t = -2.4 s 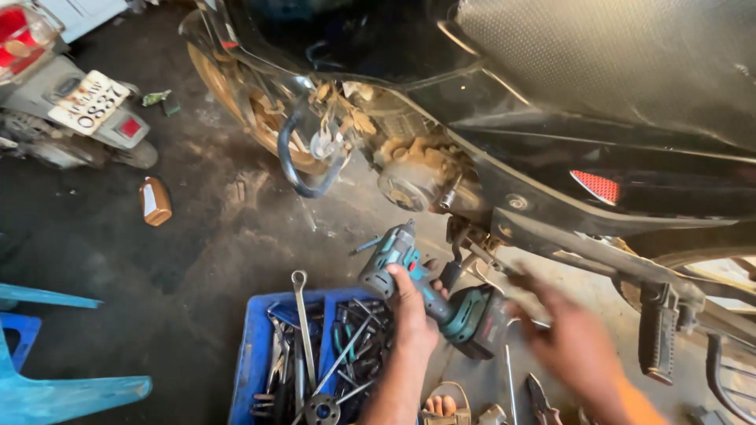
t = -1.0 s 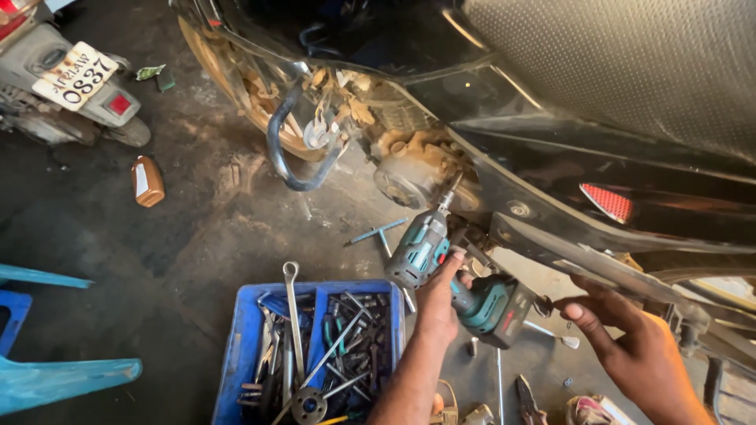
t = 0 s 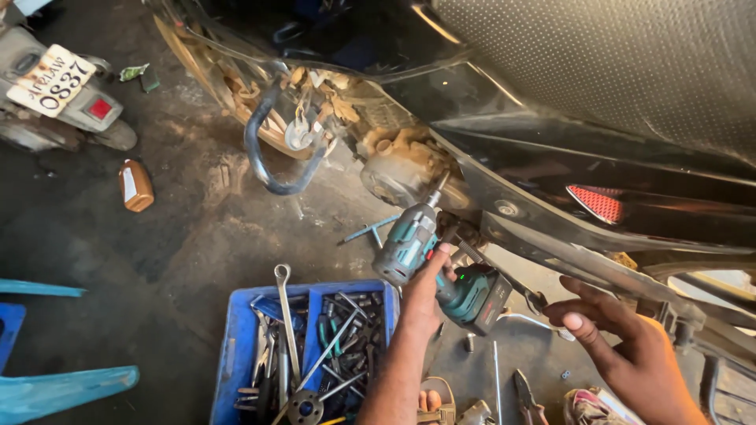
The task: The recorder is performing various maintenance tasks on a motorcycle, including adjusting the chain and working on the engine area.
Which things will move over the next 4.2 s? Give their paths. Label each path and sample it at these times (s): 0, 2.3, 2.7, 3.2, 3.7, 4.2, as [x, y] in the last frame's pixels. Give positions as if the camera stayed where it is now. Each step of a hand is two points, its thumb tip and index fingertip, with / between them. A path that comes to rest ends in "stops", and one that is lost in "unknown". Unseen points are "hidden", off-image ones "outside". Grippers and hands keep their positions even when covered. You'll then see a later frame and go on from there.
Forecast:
teal cordless impact wrench: [435, 269] [425, 258] [390, 301] [438, 311] [431, 309] [373, 283]
steel socket with bit: [437, 195] [432, 194] [417, 213] [478, 243] [437, 200] [433, 185]
left hand: [446, 251]/[444, 256] [439, 247]/[432, 248] [417, 298]/[402, 281] [462, 329]/[448, 314] [422, 314]/[428, 303] [391, 278]/[391, 285]

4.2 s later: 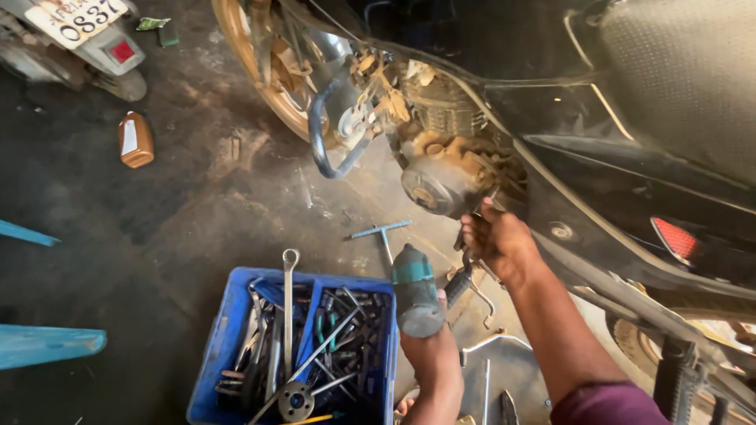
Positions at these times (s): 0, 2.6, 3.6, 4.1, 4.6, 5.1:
teal cordless impact wrench: [418, 295] [461, 372] stops
steel socket with bit: [484, 207] [479, 195] [473, 184] [475, 188] [475, 188] [472, 195]
left hand: [441, 294]/[434, 300] [410, 388]/[393, 380] [478, 192]/[467, 193] [471, 186]/[464, 189] [478, 184]/[471, 186] [481, 186]/[468, 184]
right hand: [485, 202]/[477, 209] [488, 190]/[471, 200] outside unknown

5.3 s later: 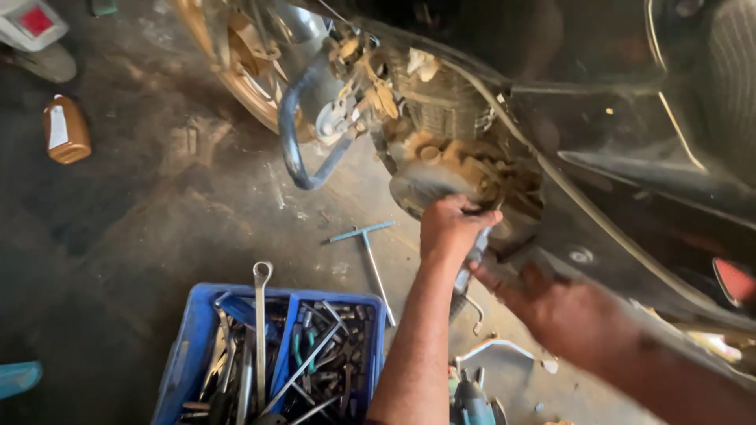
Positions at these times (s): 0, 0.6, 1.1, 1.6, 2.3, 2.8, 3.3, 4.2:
steel socket with bit: [486, 230] [484, 234] [485, 229] [482, 230] [492, 225] [488, 226] [490, 223] [495, 218]
metal-handled hammer: [514, 281] [512, 278] [506, 334] [509, 282] [517, 273] [511, 276] [509, 292] outside
right hand: [538, 313]/[477, 269] [536, 323]/[473, 283] [535, 333]/[466, 308] [529, 315]/[466, 269] [541, 298]/[476, 261] [526, 315]/[471, 279] [540, 322]/[508, 293] unknown

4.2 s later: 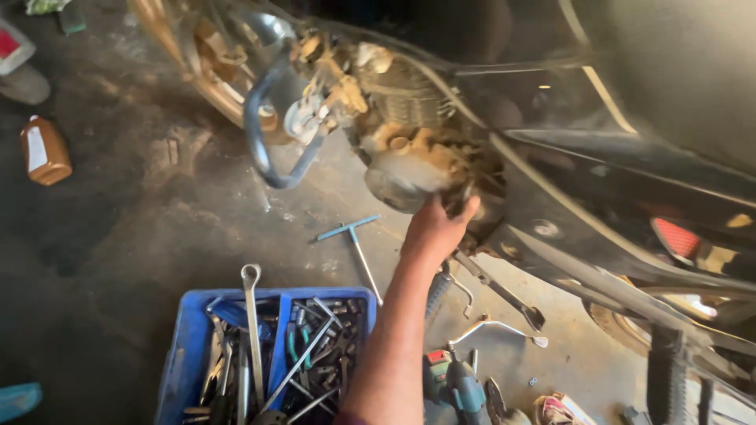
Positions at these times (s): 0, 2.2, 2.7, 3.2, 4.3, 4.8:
steel socket with bit: [463, 198] hidden [458, 170] [458, 170] [473, 197] [462, 199]
ratchet wrench with black grip: hidden hidden hidden [302, 349] [548, 268] [544, 253]
left hand: [475, 200]/[449, 198] [279, 393]/[270, 391] [242, 379]/[220, 383] [324, 417]/[281, 391] [448, 216]/[449, 203] [431, 214]/[433, 202]

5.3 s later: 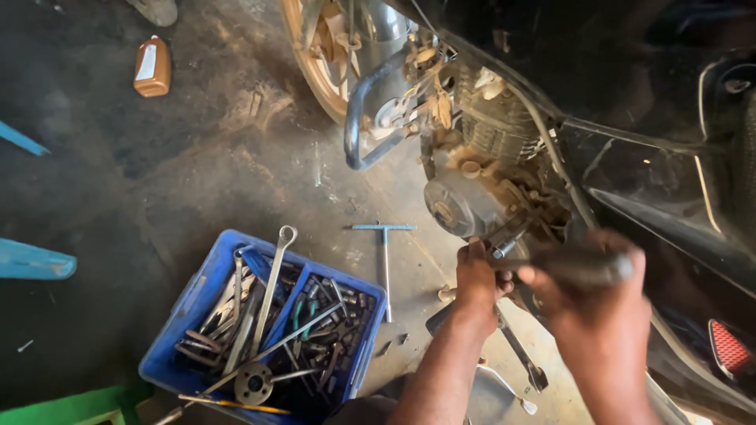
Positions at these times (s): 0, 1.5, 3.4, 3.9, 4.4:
ratchet wrench with black grip: [549, 267] [504, 214] [557, 289] [549, 256] [485, 231]
left hand: [476, 242]/[489, 245] [469, 264]/[466, 259] [492, 218]/[499, 243] [499, 219]/[503, 245] [496, 236]/[510, 245]
right hand: [527, 274]/[593, 242] [493, 190]/[529, 164] unknown

